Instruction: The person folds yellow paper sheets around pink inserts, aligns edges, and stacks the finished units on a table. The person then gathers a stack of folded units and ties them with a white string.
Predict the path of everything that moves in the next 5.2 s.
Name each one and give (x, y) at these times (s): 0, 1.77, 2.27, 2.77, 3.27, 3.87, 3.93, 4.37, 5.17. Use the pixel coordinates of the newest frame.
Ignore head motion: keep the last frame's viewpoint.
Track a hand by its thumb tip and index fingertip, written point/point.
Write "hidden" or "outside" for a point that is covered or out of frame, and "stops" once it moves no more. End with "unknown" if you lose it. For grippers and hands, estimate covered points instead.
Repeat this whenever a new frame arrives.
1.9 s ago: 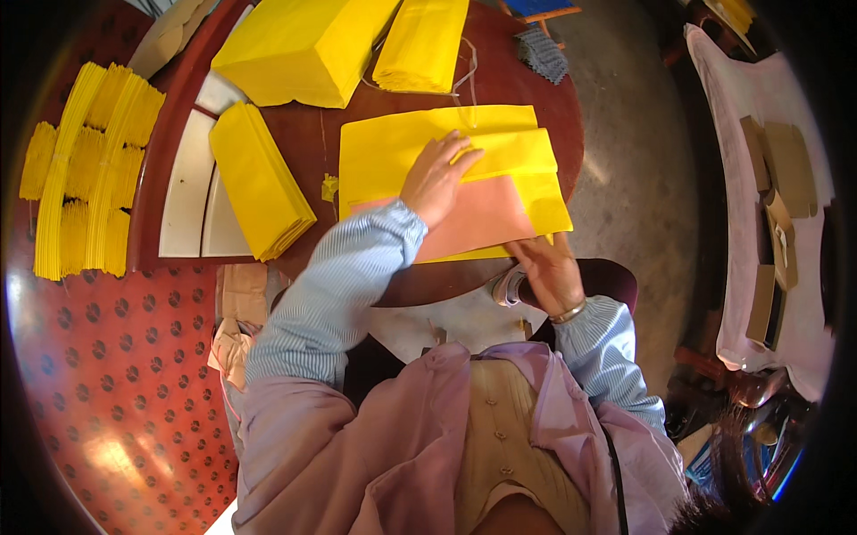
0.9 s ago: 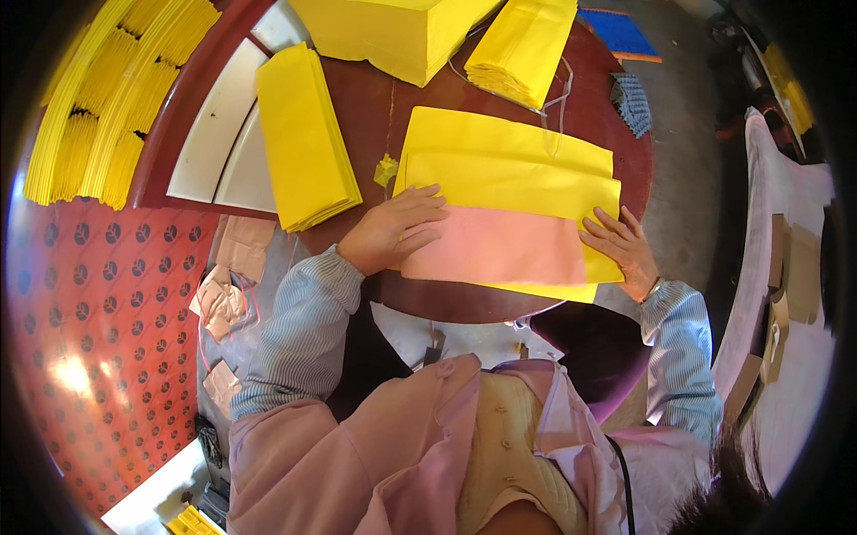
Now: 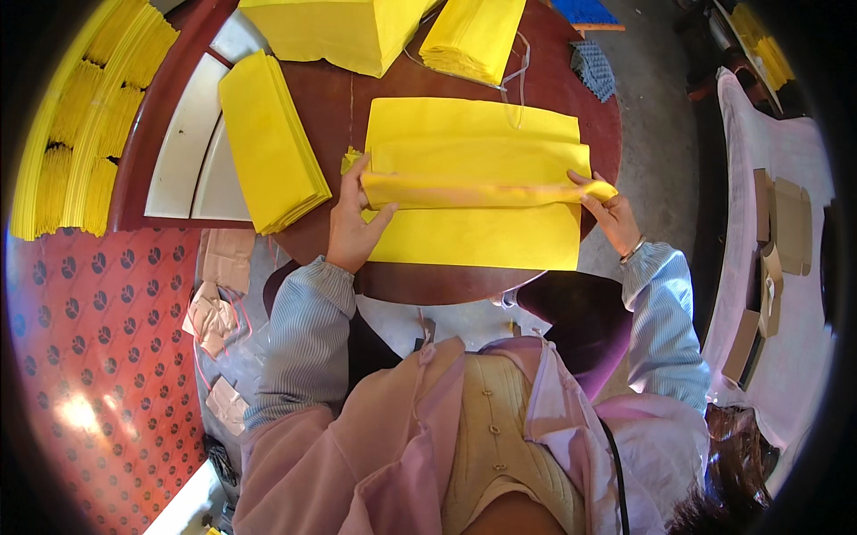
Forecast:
left hand: (392, 211)/(367, 159) (379, 209)/(378, 185) (387, 203)/(357, 162) (387, 193)/(365, 157) (400, 206)/(386, 168) (393, 196)/(394, 181) (391, 196)/(395, 184) (383, 184)/(387, 177) (376, 172)/(373, 171)
right hand: (581, 197)/(573, 183) (561, 231)/(553, 213) (565, 215)/(568, 205) (578, 208)/(584, 180) (523, 216)/(515, 187) (528, 218)/(517, 184) (527, 215)/(515, 181) (528, 204)/(521, 176) (538, 183)/(541, 170)

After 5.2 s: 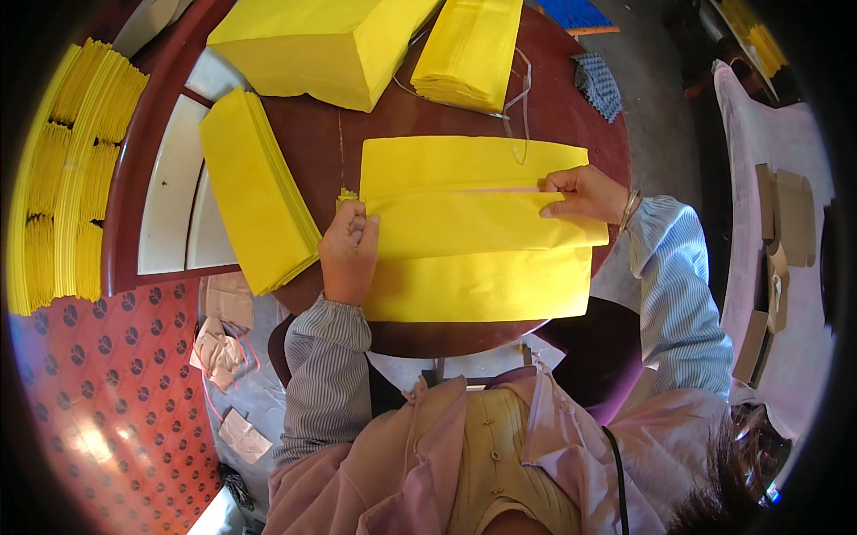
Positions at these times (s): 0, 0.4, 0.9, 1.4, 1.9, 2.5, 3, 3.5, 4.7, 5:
yellow paper sheet with pink insert: (475, 217) (477, 219) (475, 216) (476, 232) (474, 250) (480, 241) (472, 234) (473, 227) (494, 229) (499, 223)
left hand: (374, 217)/(370, 217) (374, 221)/(369, 217) (372, 219)/(367, 215) (398, 272)/(385, 229) (388, 287)/(404, 275) (386, 257)/(387, 247) (385, 247)/(381, 236) (383, 237)/(356, 207) (446, 234)/(433, 185) (449, 239)/(440, 189)
right hand: (545, 217)/(548, 202) (548, 222)/(555, 199) (544, 220)/(542, 191) (564, 263)/(545, 234) (543, 279)/(526, 263) (547, 264)/(545, 238) (540, 258)/(530, 224) (546, 238)/(554, 225) (569, 234)/(572, 216) (581, 230)/(592, 207)

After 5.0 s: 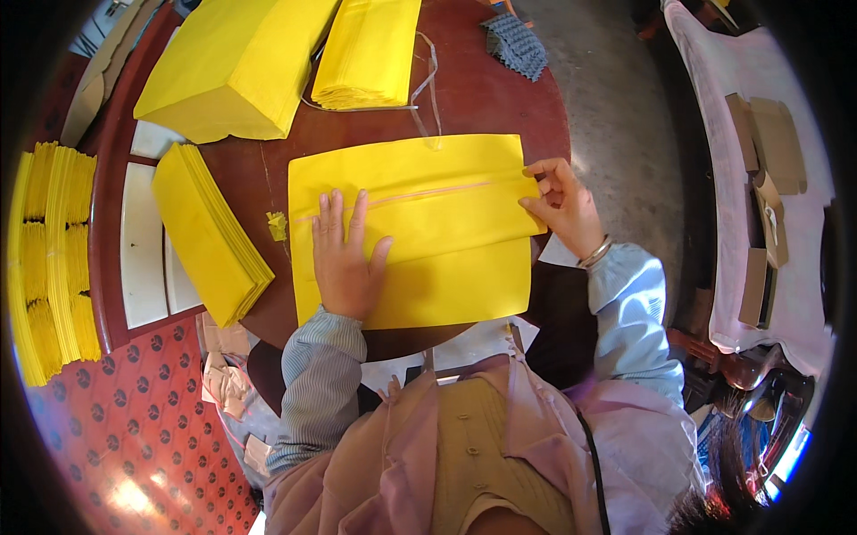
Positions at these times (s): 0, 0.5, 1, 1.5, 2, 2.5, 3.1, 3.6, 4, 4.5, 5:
yellow paper sheet with pink insert: (431, 214) (429, 214) (426, 215) (419, 213) (413, 210) (402, 224) (403, 228) (409, 229) stops
left hand: (385, 240)/(363, 195) (385, 240)/(360, 194) (395, 237)/(362, 193) (394, 228)/(355, 185) (372, 225)/(327, 187) (369, 249)/(358, 249) (371, 254)/(365, 250) (368, 255)/(357, 260) (368, 259)/(374, 254) (346, 267)/(339, 263) (359, 273)/(377, 252)
right hand: (524, 202)/(532, 175) (530, 193)/(542, 172) (529, 193)/(536, 171) (451, 218)/(459, 172) (490, 207)/(506, 163) (435, 237)/(432, 223) (449, 238)/(436, 233) (478, 239)/(487, 239) (445, 249)/(441, 240) (479, 243)/(482, 239) (507, 238)/(506, 232)

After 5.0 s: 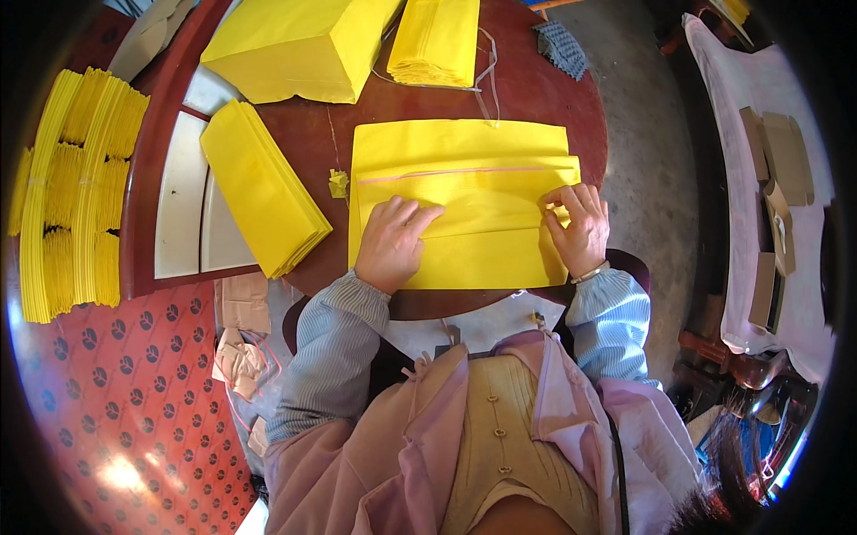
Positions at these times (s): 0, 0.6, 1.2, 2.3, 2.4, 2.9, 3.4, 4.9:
left hand: (418, 233)/(438, 213) (428, 236)/(421, 233) (435, 229)/(435, 207) (418, 238)/(413, 218) (420, 236)/(414, 217) (439, 224)/(434, 217) (418, 229)/(412, 226) (413, 239)/(401, 233)
right hand: (553, 211)/(554, 205) (504, 231)/(505, 218) (551, 219)/(551, 213) (541, 217)/(541, 210) (502, 225)/(498, 213) (459, 231)/(451, 219) (512, 231)/(512, 222) (504, 221)/(500, 208)

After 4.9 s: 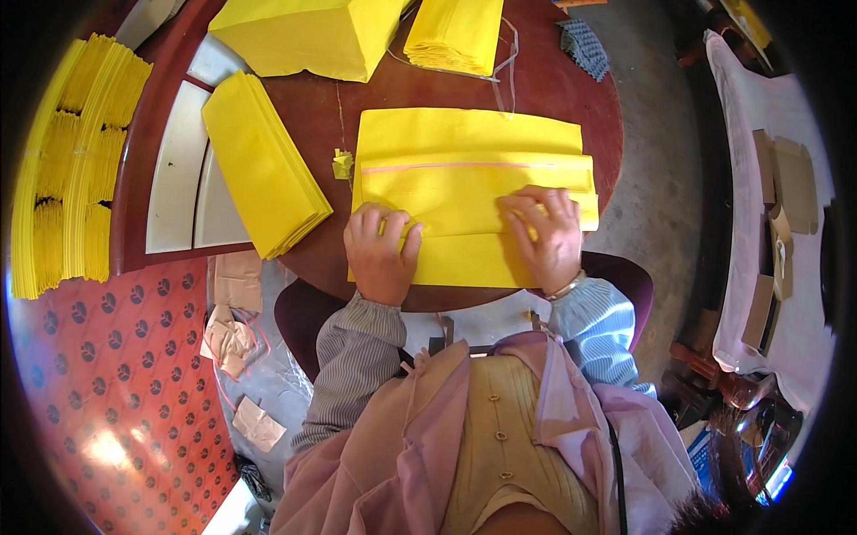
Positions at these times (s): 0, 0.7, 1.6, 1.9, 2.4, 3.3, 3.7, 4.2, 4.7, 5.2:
yellow paper sheet with pink insert: (475, 197) (494, 184) (498, 189) (494, 190) (466, 195) hidden hidden hidden hidden hidden
bundle of folded yellow paper units: (265, 165) (265, 165) (265, 165) (265, 165) (265, 165) (267, 154) (271, 154) (269, 150) (271, 150) (278, 149)
left hand: (416, 227)/(405, 220) (459, 194)/(441, 146) (479, 207)/(447, 150) (474, 212)/(426, 152) (461, 208)/(396, 152) (268, 198)/(260, 180) (269, 192)/(262, 172) (267, 183)/(261, 163) (262, 179)/(262, 161) (255, 144)/(274, 149)
right hand: (513, 217)/(510, 203) (478, 234)/(473, 216) (467, 224)/(470, 179) (530, 197)/(552, 156) (550, 192)/(567, 153) (284, 166)/(264, 139) (292, 158)/(269, 135) (293, 150)/(269, 131) (292, 147)/(273, 126) (296, 152)/(272, 131)

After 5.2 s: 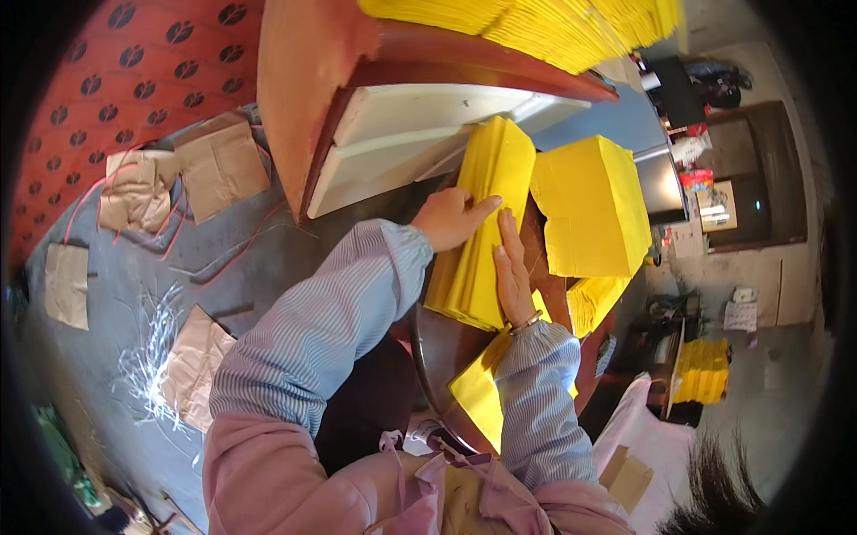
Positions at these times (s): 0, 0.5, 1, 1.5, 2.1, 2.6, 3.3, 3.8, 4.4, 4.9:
bundle of folded yellow paper units: (482, 225) (480, 223) (497, 225) (498, 374) (509, 389) (496, 396) (494, 400) (455, 377) (458, 358) (444, 384)
folded yellow paper unit: hidden hidden hidden hidden hidden hidden (510, 404) (562, 408) (544, 403) (544, 403)
left hand: (491, 205)/(467, 210) (489, 209)/(476, 197) (513, 189)/(514, 189) (463, 374)/(469, 335) (494, 395)/(494, 363) (462, 383)/(473, 358) (470, 396)/(475, 359) (433, 377)/(451, 363) (424, 361)/(458, 347) (382, 368)/(387, 313)
right hand: (494, 252)/(502, 216) (482, 249)/(498, 213) (582, 292)/(567, 264) (549, 378)/(521, 351) (528, 415)/(541, 366) (542, 418)/(530, 387) (516, 422)/(523, 388) (572, 426)/(581, 399) (576, 414)/(585, 389) (467, 515)/(517, 418)

